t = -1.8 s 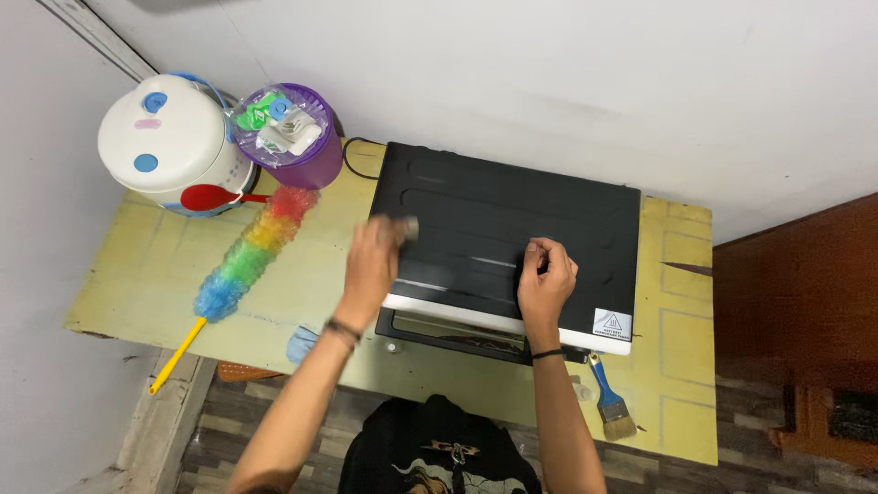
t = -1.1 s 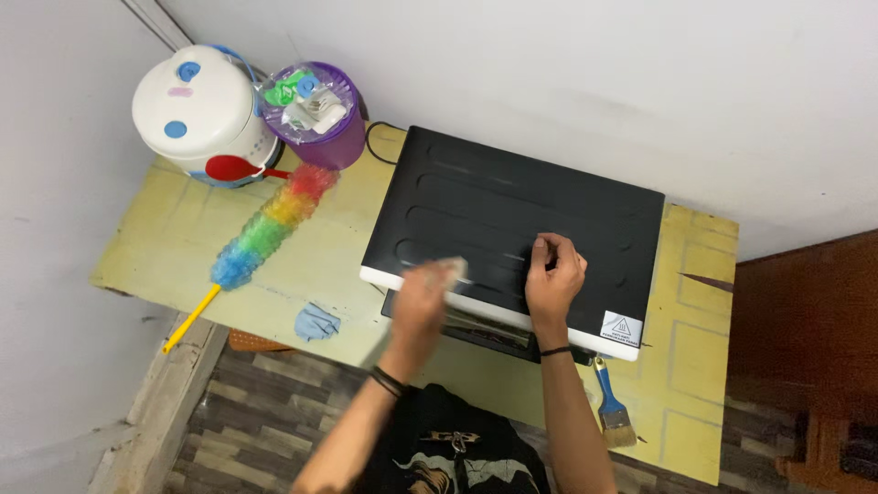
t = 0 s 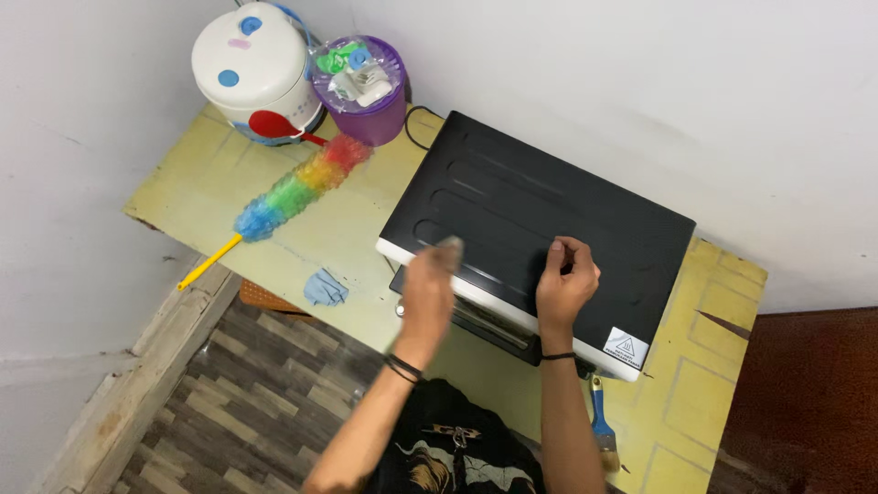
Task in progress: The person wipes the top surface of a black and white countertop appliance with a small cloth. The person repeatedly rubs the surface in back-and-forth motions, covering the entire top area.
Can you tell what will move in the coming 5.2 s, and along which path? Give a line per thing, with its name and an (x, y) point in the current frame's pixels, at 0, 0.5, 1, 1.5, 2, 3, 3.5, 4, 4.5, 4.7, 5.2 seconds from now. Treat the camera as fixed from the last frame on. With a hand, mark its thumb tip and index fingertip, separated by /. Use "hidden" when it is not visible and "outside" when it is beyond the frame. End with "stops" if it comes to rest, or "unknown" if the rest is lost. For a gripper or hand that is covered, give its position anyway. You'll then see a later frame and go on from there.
small beige wiping cloth: (449, 251) (381, 242) (427, 241) (423, 233) (433, 171) (419, 216) (414, 248) (447, 267) (466, 270) (460, 272) (478, 266)
left hand: (451, 264)/(450, 249) (384, 253)/(377, 235) (419, 260)/(423, 237) (419, 254)/(421, 232) (427, 182)/(432, 164) (403, 223)/(416, 209) (400, 253)/(415, 248) (431, 269)/(448, 264) (452, 273)/(466, 268) (441, 277)/(457, 269) (469, 276)/(479, 267)
right hand: (557, 240)/(555, 241) (556, 238)/(553, 239) (559, 237)/(557, 238) (562, 239)/(559, 240) (560, 242)/(561, 243) (561, 244)/(565, 246) (563, 245)/(567, 247) (561, 245)/(564, 248) (560, 245)/(563, 246) (568, 245)/(567, 246) (574, 245)/(574, 247)

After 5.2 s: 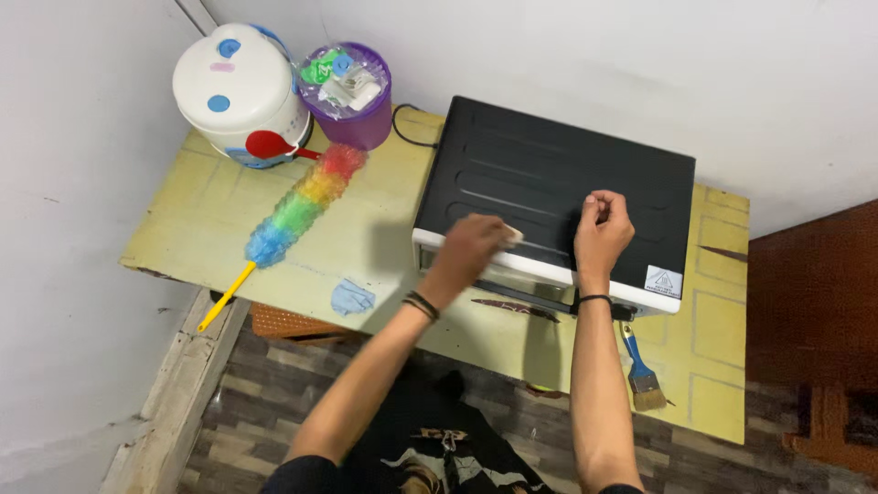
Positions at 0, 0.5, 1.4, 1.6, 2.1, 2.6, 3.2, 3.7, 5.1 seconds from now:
small beige wiping cloth: (509, 235) (441, 228) (440, 191) (434, 212) (458, 120) (425, 195) (419, 191) (417, 177) (355, 282)
left hand: (502, 246)/(511, 234) (426, 242)/(436, 223) (426, 204)/(437, 188) (418, 222)/(434, 207) (452, 127)/(456, 110) (425, 197)/(423, 188) (420, 196)/(422, 185) (413, 177)/(418, 169) (350, 291)/(356, 276)
right hand: (593, 198)/(592, 200) (592, 195)/(592, 196) (523, 194)/(531, 190) (510, 198)/(517, 195) (514, 201)/(517, 201) (514, 202)/(517, 203) (512, 201)/(514, 203) (522, 206)/(525, 207) (397, 324)/(429, 322)

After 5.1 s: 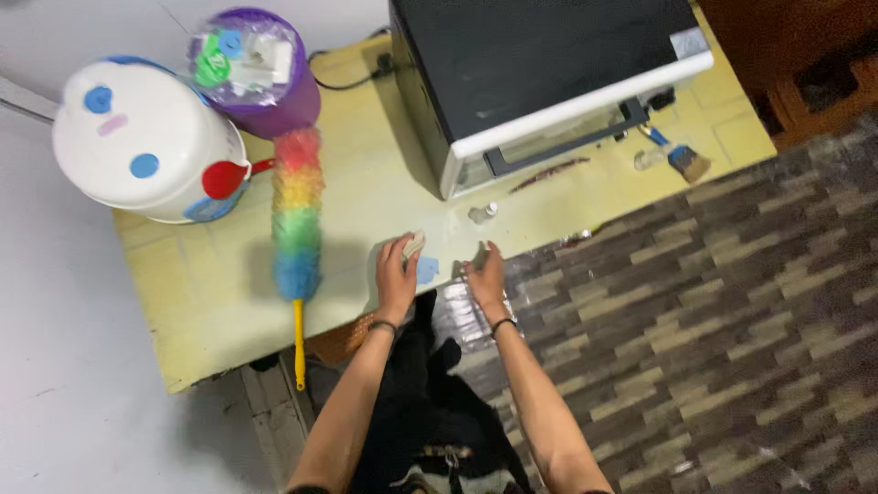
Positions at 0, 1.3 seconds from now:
small beige wiping cloth: (414, 244) (581, 177)
left hand: (415, 256)/(411, 239) (587, 184)/(576, 171)
right hand: (464, 258)/(490, 236) (611, 177)/(634, 168)

